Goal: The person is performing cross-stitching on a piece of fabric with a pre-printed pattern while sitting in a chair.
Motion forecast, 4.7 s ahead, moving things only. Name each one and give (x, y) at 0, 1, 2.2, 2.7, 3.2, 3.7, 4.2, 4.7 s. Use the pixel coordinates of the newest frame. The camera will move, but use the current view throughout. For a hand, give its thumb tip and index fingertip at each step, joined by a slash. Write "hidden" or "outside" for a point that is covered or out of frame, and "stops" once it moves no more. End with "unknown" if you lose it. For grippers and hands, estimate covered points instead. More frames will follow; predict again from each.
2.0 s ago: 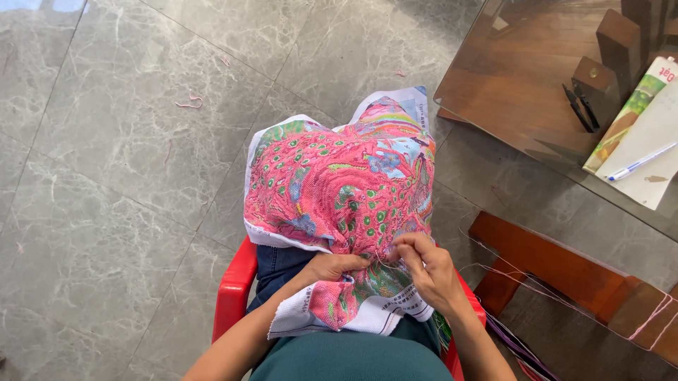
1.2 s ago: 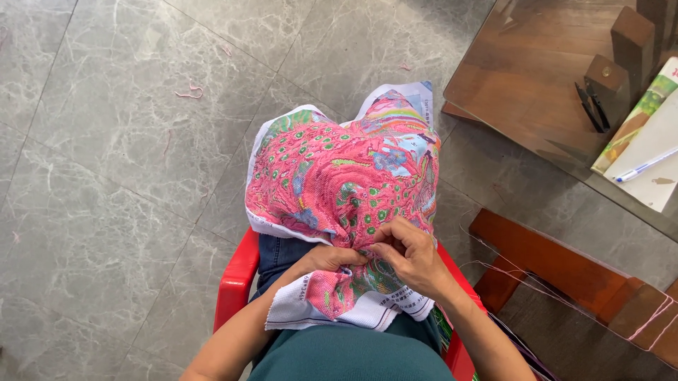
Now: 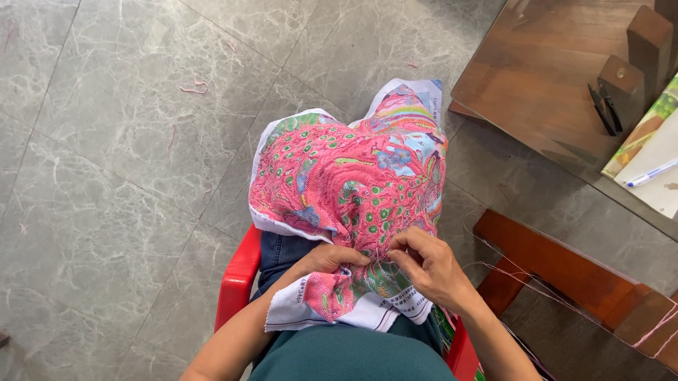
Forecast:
pink patterned cross-stitch fabric: (350, 201) (356, 284) (350, 253) (348, 259) (350, 263) (354, 268) (356, 289) (361, 286)
sewing needle: (386, 252) (387, 361) (388, 329) (392, 324) (390, 322) hidden hidden hidden
pink embroidery thread: (380, 260) (382, 362) (385, 329) (386, 321) (385, 318) (384, 308) (385, 312) (393, 324)
left hand: (362, 262)/(368, 252) (368, 355)/(378, 333) (367, 320)/(379, 300) (376, 314)/(381, 297) (371, 309)/(381, 291) (326, 324)/(305, 332) (363, 332)/(368, 332) (378, 327)/(397, 328)
right hand: (391, 251)/(388, 251) (391, 364)/(389, 369) (391, 333)/(390, 333) (395, 328)/(397, 326) (388, 332)/(396, 326) (388, 320)/(396, 313) (403, 321)/(396, 318) (405, 328)/(400, 324)

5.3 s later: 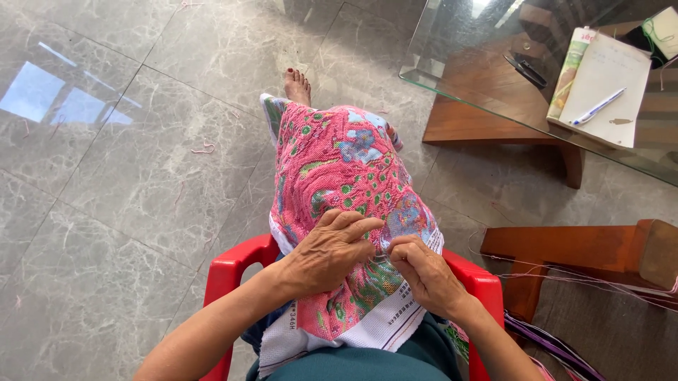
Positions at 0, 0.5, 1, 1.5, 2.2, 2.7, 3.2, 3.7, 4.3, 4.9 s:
pink embroidery thread: (380, 254) (377, 255) (360, 248) (359, 249) (377, 257) (375, 254) (368, 249) (369, 243) (361, 240) (372, 254)
left hand: (359, 249)/(373, 251) (367, 246)/(364, 250) (346, 246)/(346, 246) (348, 244)/(350, 246) (373, 251)/(381, 246) (373, 249)/(382, 239) (361, 239)/(357, 221) (365, 241)/(350, 231) (358, 233)/(351, 231) (377, 259)/(368, 251)
right hand: (396, 261)/(393, 262) (380, 269)/(382, 251) (364, 273)/(385, 262) (370, 259)/(379, 262) (376, 260)/(379, 256) (374, 261)/(379, 261) (380, 263)/(385, 252) (376, 234)/(371, 219) (367, 238)/(367, 233) (381, 247)/(380, 252)

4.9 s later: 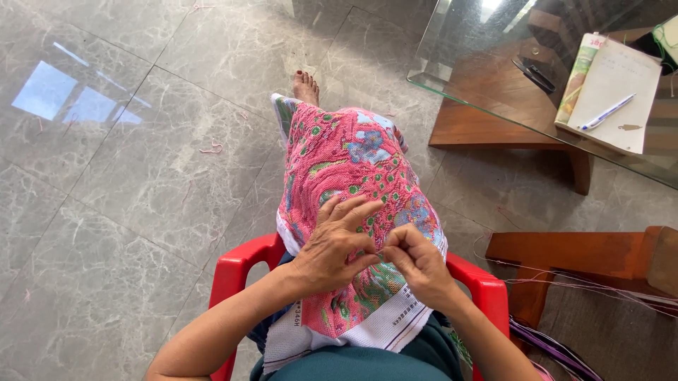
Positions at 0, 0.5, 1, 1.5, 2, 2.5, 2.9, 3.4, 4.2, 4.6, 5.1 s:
small metal needle threader: (630, 127) (630, 127) (630, 127) (613, 133) (616, 134) (621, 138) (417, 247) (405, 234) (387, 236) stops
pink embroidery thread: (378, 255) (393, 252) (382, 255) (379, 252) (384, 246) (378, 246) (373, 245) (379, 229) (377, 227) stops
left hand: (383, 260)/(373, 252) (377, 254)/(366, 257) (373, 255)/(366, 254) (371, 255)/(366, 253) (380, 247)/(373, 247) (377, 229)/(368, 231) (353, 237)/(369, 241) (369, 231)/(378, 222) (371, 229)/(371, 230) (379, 243)/(383, 238) (363, 221)/(366, 220)
right hand: (387, 248)/(386, 253) (471, 237)/(470, 236) (642, 142)/(640, 126) (599, 151)/(605, 135) (603, 144)/(600, 137) (619, 150)/(623, 149) (424, 248)/(418, 243) (407, 240)/(401, 238) (393, 241)/(394, 246) (395, 244)/(394, 247) (389, 242)/(382, 243)

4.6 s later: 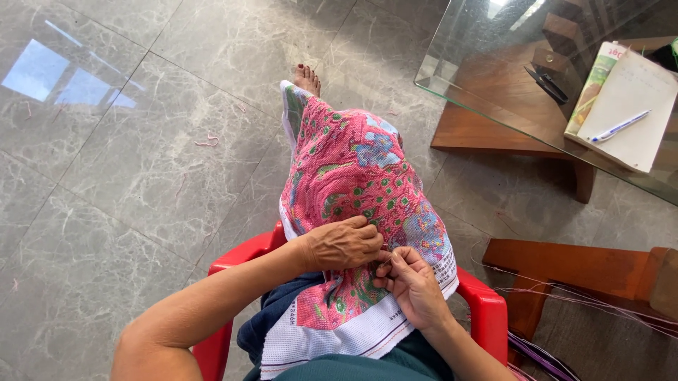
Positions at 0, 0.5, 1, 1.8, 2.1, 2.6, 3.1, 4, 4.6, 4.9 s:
small metal needle threader: (390, 254) (388, 251) (388, 249) (380, 245) (376, 245) (379, 246) (393, 269) (383, 245) (376, 252) (378, 253)
sewing needle: hidden hidden hidden hidden hidden hidden (388, 257) (351, 253) (363, 259) (363, 257)
pink embroidery thread: (377, 238) (376, 235) hidden hidden hidden (379, 238) (387, 259) (334, 243) (353, 249) (351, 249)
left hand: (379, 256)/(383, 251) (363, 233)/(367, 231) (378, 237)/(371, 239) (373, 241)/(365, 241) (369, 239)/(364, 241) (369, 238)/(365, 242) (380, 263)/(378, 268) (343, 255)/(345, 250) (362, 264)/(364, 263) (360, 260)/(363, 259)
right hand: (395, 256)/(394, 259) (389, 255)/(382, 254) (391, 252)/(382, 254) (380, 249)/(382, 251) (378, 247)/(380, 256) (379, 258)/(382, 257) (395, 277)/(398, 288) (381, 251)/(365, 244) (371, 256)/(360, 245) (377, 256)/(361, 247)

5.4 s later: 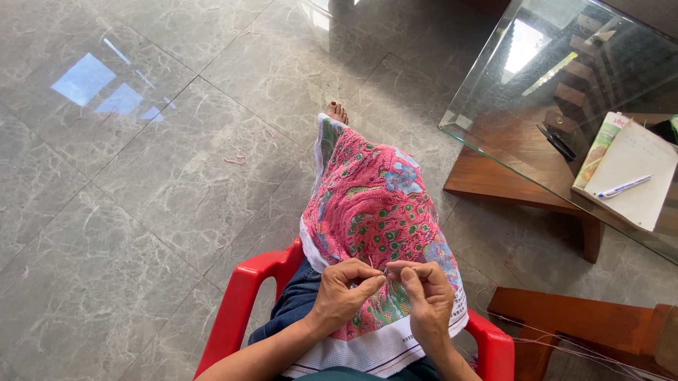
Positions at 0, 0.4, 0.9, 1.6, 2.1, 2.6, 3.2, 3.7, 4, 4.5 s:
small metal needle threader: (403, 269) (395, 273) (392, 274) (391, 278) (399, 272) (386, 267) (392, 268) (403, 271) stops
sewing needle: (386, 274) (384, 275) (383, 276) (384, 276) (387, 278) (370, 266) (371, 266) (389, 270) stops
pink embroidery thread: (371, 262) (371, 262) (370, 261) (372, 262) (376, 264) (371, 267) (374, 267) (389, 270) stops
left hand: (385, 279)/(383, 281) (387, 279)/(385, 280) (387, 279)/(385, 277) (386, 278)/(385, 280) (389, 284)/(387, 281) (369, 269)/(365, 258) (371, 267)/(365, 262) (382, 281)/(388, 264) (390, 276)/(393, 266) (386, 269)/(393, 267)
right hand: (404, 273)/(399, 272) (398, 277)/(399, 280) (396, 277)/(397, 280) (392, 282)/(394, 288) (398, 276)/(402, 281) (379, 271)/(383, 275) (386, 271)/(390, 277) (398, 274)/(404, 281) (398, 277)/(403, 284) (399, 281)/(404, 288)

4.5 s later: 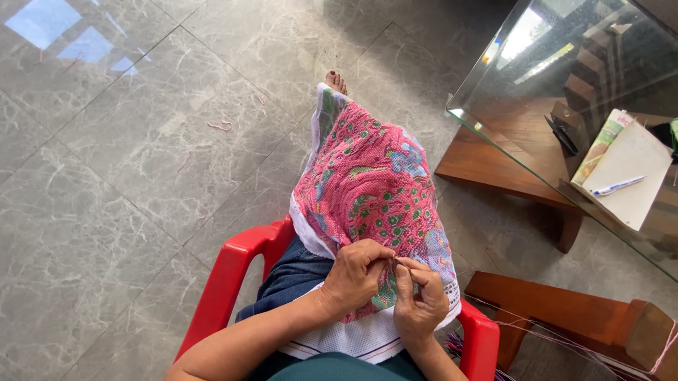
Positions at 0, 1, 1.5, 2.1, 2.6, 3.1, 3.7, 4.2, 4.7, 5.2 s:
small metal needle threader: (402, 264) (607, 199) (606, 182) (605, 164) stops
sewing needle: (393, 257) hidden hidden (388, 250) (392, 262) (389, 261) (392, 266) (403, 274) (405, 276) (398, 271)
left hand: (387, 257)/(394, 255) (383, 255)/(389, 251) (383, 252)/(387, 248) (386, 256)/(391, 252) (386, 264)/(393, 261) (380, 264)/(390, 258) (383, 261)/(385, 261) (389, 268)/(387, 269) stops
right hand: (400, 271)/(405, 278) (595, 202)/(607, 207) (621, 177)/(627, 170) (539, 200)/(536, 197) (396, 271)/(392, 264) (392, 267)/(389, 265) (395, 271)/(392, 275) (406, 279)/(403, 277) (405, 282)/(407, 286) (399, 276)/(397, 277)

